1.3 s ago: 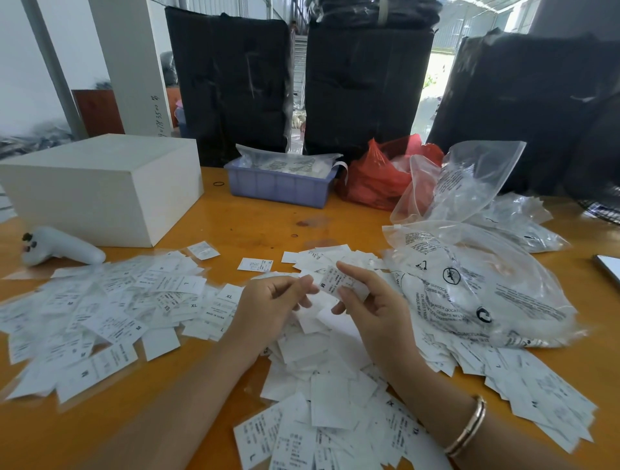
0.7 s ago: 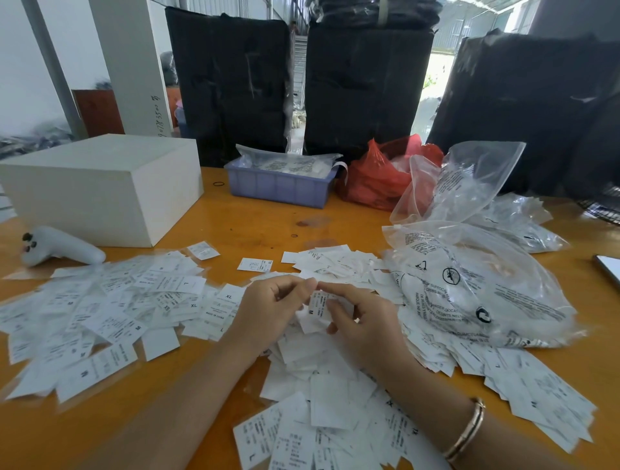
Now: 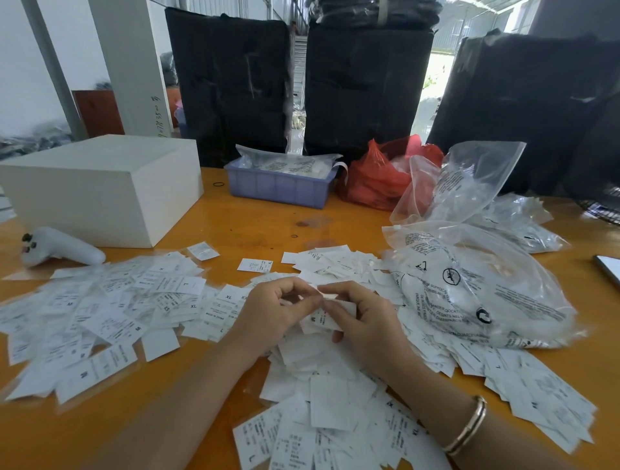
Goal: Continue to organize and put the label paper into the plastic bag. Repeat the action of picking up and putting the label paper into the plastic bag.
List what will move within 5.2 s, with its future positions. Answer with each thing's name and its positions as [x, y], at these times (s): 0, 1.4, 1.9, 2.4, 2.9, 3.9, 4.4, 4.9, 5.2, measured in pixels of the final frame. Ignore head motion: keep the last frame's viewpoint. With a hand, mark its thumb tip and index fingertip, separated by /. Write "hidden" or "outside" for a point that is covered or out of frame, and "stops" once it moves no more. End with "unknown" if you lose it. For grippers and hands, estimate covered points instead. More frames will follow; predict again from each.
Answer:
white printed label: [327, 313] [314, 316] [256, 284] hidden hidden hidden hidden hidden hidden
small clear plastic sleeve: [316, 308] [315, 312] [256, 281] hidden hidden hidden hidden hidden hidden
small clear plastic sleeve: hidden hidden hidden hidden [409, 228] [316, 268] [307, 285] [311, 283] [300, 279]
left hand: [322, 294]/[323, 295] [317, 283]/[311, 292] [247, 257]/[247, 246] [326, 321]/[333, 298] [324, 312]/[328, 285] [299, 282]/[301, 286] [303, 285]/[310, 289] [304, 289]/[310, 281] [283, 269]/[286, 269]
right hand: [323, 298]/[316, 286] [331, 299]/[332, 294] [439, 220]/[429, 209] [464, 273]/[454, 277] [417, 226]/[408, 226] [333, 265]/[326, 269] [309, 286]/[301, 277] [318, 277]/[316, 278] [318, 284]/[310, 281]

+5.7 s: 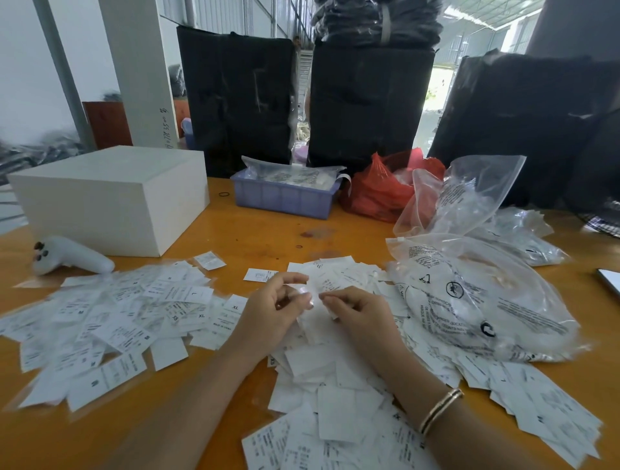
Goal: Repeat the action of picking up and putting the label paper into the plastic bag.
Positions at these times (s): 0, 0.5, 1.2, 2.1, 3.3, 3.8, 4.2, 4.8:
white printed label: hidden [339, 293] hidden [354, 273] [343, 277] [341, 278] [330, 287] [308, 296]
left hand: [309, 288]/[311, 276] [319, 309]/[306, 305] [315, 297]/[312, 294] [303, 293]/[316, 287] [322, 307]/[317, 307] [313, 299]/[305, 298] [314, 290]/[310, 293] [314, 289]/[313, 289]
right hand: [325, 296]/[316, 295] [344, 291]/[330, 278] [319, 291]/[314, 301] [349, 277]/[352, 284] [353, 277]/[344, 283] [353, 278]/[345, 288] [344, 284]/[346, 295] [323, 297]/[318, 297]

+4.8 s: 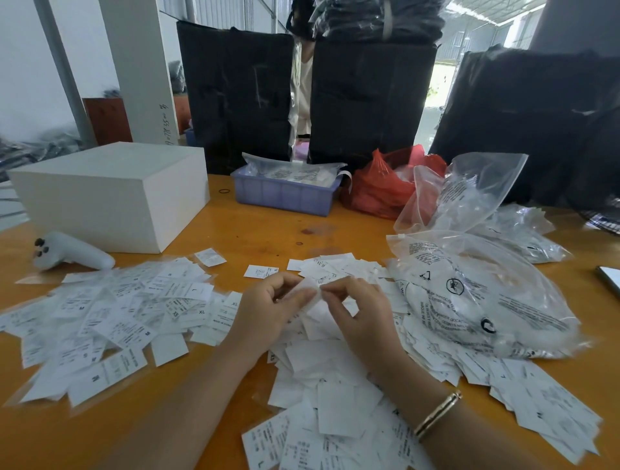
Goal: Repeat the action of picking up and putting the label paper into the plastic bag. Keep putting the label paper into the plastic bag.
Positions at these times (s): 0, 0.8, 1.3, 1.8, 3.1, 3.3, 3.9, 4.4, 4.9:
white printed label: hidden hidden hidden hidden [358, 286] [348, 284] [341, 278] [327, 274] [328, 271]
small clear plastic sleeve: hidden hidden hidden [413, 239] [300, 277] [306, 284] stops
left hand: [315, 285]/[313, 285] [263, 285]/[263, 277] [278, 287]/[282, 284] [291, 285]/[294, 285] [297, 275]/[290, 258] [314, 288]/[307, 265] [319, 298]/[315, 282] [331, 304]/[316, 263] [328, 301]/[314, 266]
right hand: [323, 294]/[318, 294] [459, 251]/[448, 239] [460, 283]/[444, 274] [432, 247]/[423, 232] [362, 276]/[362, 254] [359, 280]/[348, 264] [350, 271]/[353, 258] [339, 266]/[343, 264] [342, 265]/[346, 263]

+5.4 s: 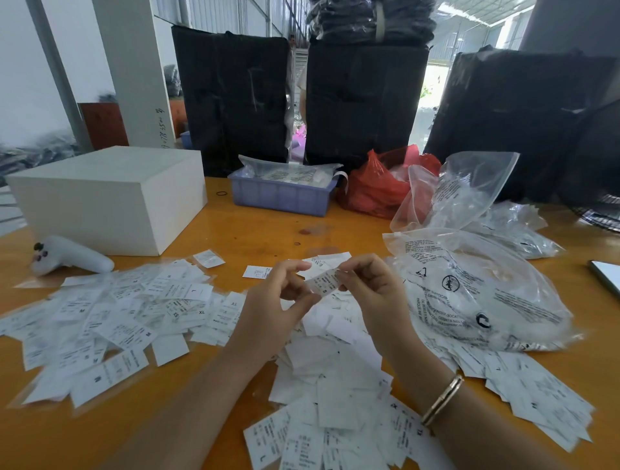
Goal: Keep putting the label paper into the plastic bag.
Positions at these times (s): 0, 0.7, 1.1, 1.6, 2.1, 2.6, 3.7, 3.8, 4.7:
white printed label: [324, 282] [315, 284] [313, 285] [295, 287] hidden hidden hidden hidden hidden
small clear plastic sleeve: [310, 288] [313, 286] [311, 287] [295, 287] hidden hidden hidden hidden hidden
small clear plastic sleeve: hidden hidden hidden hidden hidden hidden [293, 279] [295, 280] [308, 282]
left hand: [319, 292]/[312, 267] [309, 283]/[305, 272] [312, 281]/[304, 268] [292, 271]/[285, 259] [237, 286]/[235, 266] [309, 304]/[321, 303] [292, 274]/[290, 264] [290, 272]/[291, 263] [296, 277]/[301, 274]
right hand: [338, 273]/[341, 272] [328, 275]/[330, 268] [324, 279]/[327, 279] [312, 311]/[298, 292] [474, 255]/[464, 244] [466, 260]/[460, 276] [318, 315]/[315, 298] [312, 321]/[310, 300] [359, 278]/[356, 276]

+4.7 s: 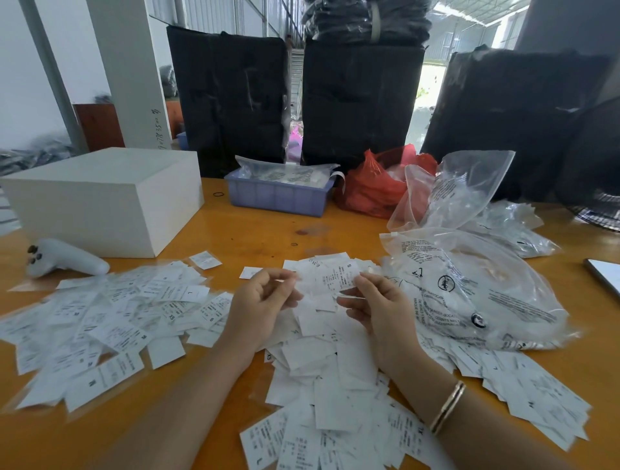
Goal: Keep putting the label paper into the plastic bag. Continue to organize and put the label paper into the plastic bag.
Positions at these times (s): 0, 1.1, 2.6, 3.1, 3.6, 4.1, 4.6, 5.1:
white printed label: [341, 280] [333, 299] [338, 278] [334, 283] [322, 298] [310, 307] [308, 312] [239, 278]
small clear plastic sleeve: [304, 283] [314, 292] [304, 279] [304, 281] [306, 294] [308, 305] [308, 310] [239, 278]
left hand: [292, 277]/[297, 275] [309, 292]/[311, 288] [290, 271]/[295, 269] [288, 270]/[298, 271] [292, 277]/[297, 275] [317, 298]/[318, 288] [311, 293]/[313, 286] [246, 271]/[249, 263]
right hand: [355, 278]/[353, 277] [335, 290]/[338, 269] [350, 283]/[344, 281] [346, 288]/[341, 281] [337, 300]/[326, 291] [326, 300]/[325, 281] [318, 307]/[309, 303] [435, 240]/[426, 223]

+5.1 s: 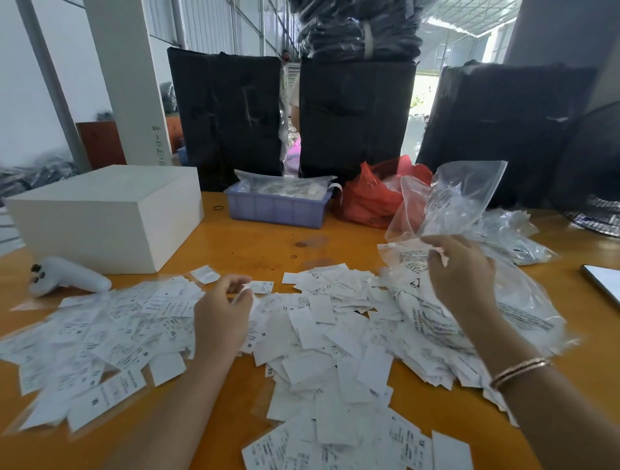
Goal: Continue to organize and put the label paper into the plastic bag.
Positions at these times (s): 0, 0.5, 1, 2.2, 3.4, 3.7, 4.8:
white printed label: hidden hidden hidden [344, 309] [323, 320] [352, 295] [326, 310]
small clear plastic sleeve: hidden hidden [352, 269] [313, 290] [313, 285] [304, 279] [312, 304]
left hand: [247, 285]/[249, 277] [241, 304]/[240, 284] [315, 304]/[315, 290] [297, 287]/[302, 291] [288, 292]/[290, 291] [285, 289]/[286, 284] [309, 303]/[307, 301]
right hand: [431, 251]/[421, 235] [459, 284]/[454, 293] [359, 286]/[356, 289] [356, 290]/[352, 303] [327, 303]/[322, 306] [348, 303]/[354, 271] [332, 308]/[327, 309]

